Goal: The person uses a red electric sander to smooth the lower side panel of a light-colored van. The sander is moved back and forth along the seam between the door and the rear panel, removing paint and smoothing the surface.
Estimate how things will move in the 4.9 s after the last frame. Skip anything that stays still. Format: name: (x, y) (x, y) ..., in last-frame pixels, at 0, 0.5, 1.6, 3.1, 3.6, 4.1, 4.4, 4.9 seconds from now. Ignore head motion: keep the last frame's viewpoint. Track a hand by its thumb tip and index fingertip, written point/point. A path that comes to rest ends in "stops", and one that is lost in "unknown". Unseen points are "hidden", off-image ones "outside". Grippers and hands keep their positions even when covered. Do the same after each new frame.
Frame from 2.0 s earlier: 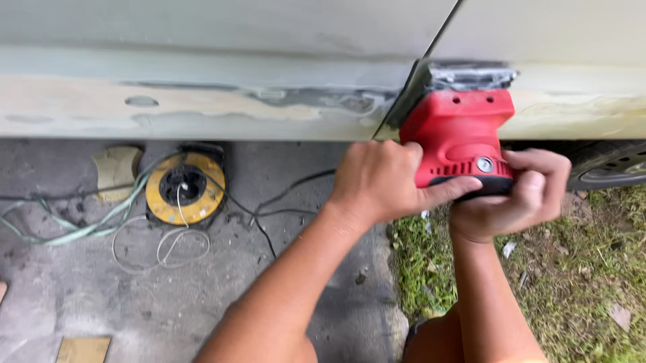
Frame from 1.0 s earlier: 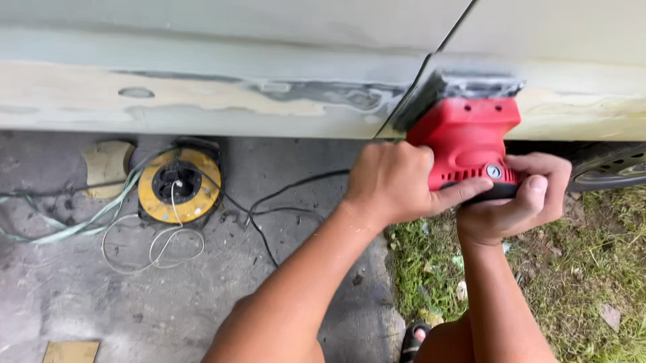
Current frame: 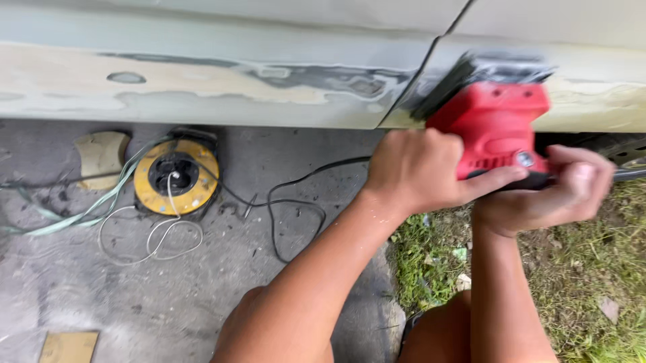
red electric sander: (490, 123) (490, 110) (484, 124) (504, 130) (508, 141) (473, 143) (476, 140) (471, 144)
left hand: (512, 184)/(443, 184) (507, 174)/(436, 175) (501, 178)/(437, 184) (542, 153)/(460, 176) (589, 174)/(475, 183) (508, 171)/(428, 179) (504, 168)/(428, 175) (494, 167)/(424, 178)
right hand: (586, 172)/(551, 157) (592, 175)/(554, 155) (567, 167)/(541, 154) (567, 136)/(523, 142) (532, 129)/(501, 153) (492, 139)/(473, 158) (496, 135)/(483, 158) (494, 142)/(473, 163)

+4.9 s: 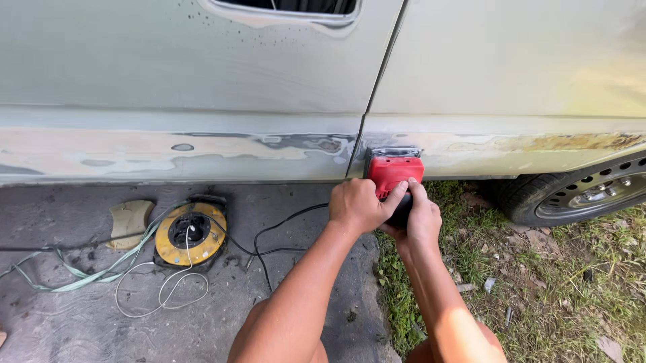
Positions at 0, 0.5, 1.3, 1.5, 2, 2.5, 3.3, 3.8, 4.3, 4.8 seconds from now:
red electric sander: (396, 179) (395, 177) (394, 179) (393, 176) (396, 176) (399, 172) (401, 174) (407, 172) stops
right hand: (408, 177)/(406, 195) (411, 174)/(412, 194) (411, 177)/(414, 196) (411, 177)/(411, 194) (416, 178)/(417, 193) (417, 175)/(418, 190) (420, 177)/(420, 192) (427, 177)/(426, 191) stops

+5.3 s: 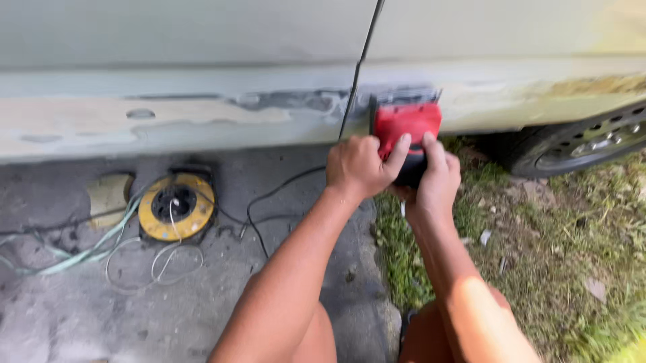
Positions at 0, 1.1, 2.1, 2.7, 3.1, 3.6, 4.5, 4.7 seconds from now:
red electric sander: (407, 130) (406, 129) (394, 136) (415, 132) (397, 131) (406, 130) (415, 133) (408, 128)
right hand: (430, 130)/(427, 149) (429, 134)/(428, 149) (418, 137)/(415, 155) (440, 135)/(441, 151) (418, 135)/(422, 148) (424, 134)/(429, 147) (423, 132)/(438, 147) (409, 132)/(432, 140)

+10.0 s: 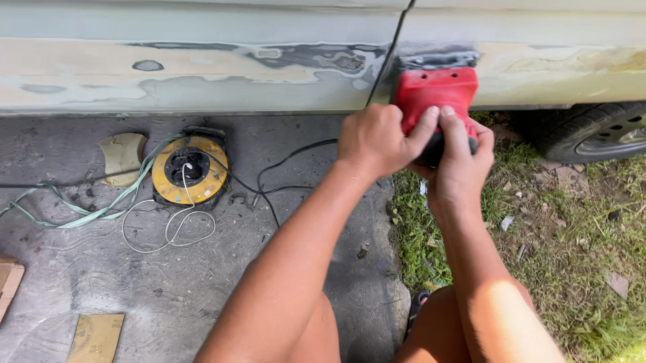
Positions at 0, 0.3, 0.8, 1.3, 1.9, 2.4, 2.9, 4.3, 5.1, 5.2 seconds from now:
red electric sander: (435, 103) (457, 102) (435, 100) (460, 100) (448, 99) (433, 101) (456, 98) (451, 99) (436, 101) (456, 99)
left hand: (436, 113)/(399, 142) (461, 116)/(421, 144) (439, 113)/(401, 142) (464, 114)/(424, 141) (454, 113)/(413, 140) (437, 117)/(398, 144) (462, 113)/(420, 142) (458, 118)/(416, 146) (447, 120)/(405, 146) (467, 116)/(424, 144)
right hand: (445, 104)/(457, 118) (472, 103)/(484, 118) (452, 103)/(461, 116) (475, 102)/(483, 118) (467, 102)/(473, 118) (447, 105)/(455, 118) (476, 103)/(481, 117) (472, 105)/(473, 119) (456, 107)/(456, 123) (478, 104)/(477, 121)

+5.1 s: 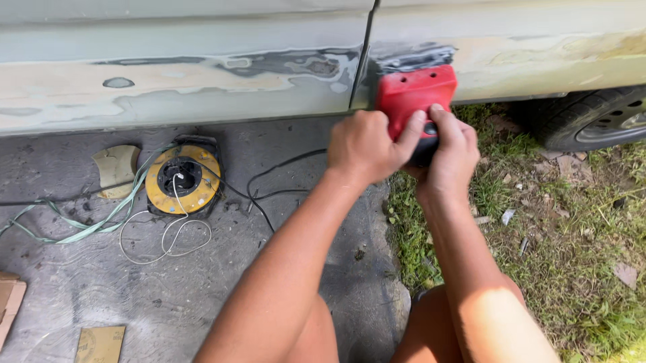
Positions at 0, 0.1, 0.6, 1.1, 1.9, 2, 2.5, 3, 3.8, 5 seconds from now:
red electric sander: (416, 100) (436, 97) (405, 102) (450, 98) (449, 98) (433, 100) (443, 102) (426, 101) (397, 106) (411, 104)
left hand: (425, 120)/(388, 148) (444, 115)/(407, 144) (412, 119)/(374, 146) (460, 113)/(422, 141) (459, 113)/(420, 142) (443, 114)/(404, 144) (454, 115)/(416, 142) (437, 115)/(398, 143) (399, 119)/(368, 145) (418, 118)/(374, 149)
right hand: (437, 105)/(440, 121) (460, 100)/(461, 117) (428, 105)/(428, 123) (476, 105)/(477, 115) (474, 99)/(475, 117) (459, 100)/(459, 117) (468, 103)/(467, 120) (451, 102)/(450, 122) (420, 107)/(419, 126) (437, 116)/(439, 132)

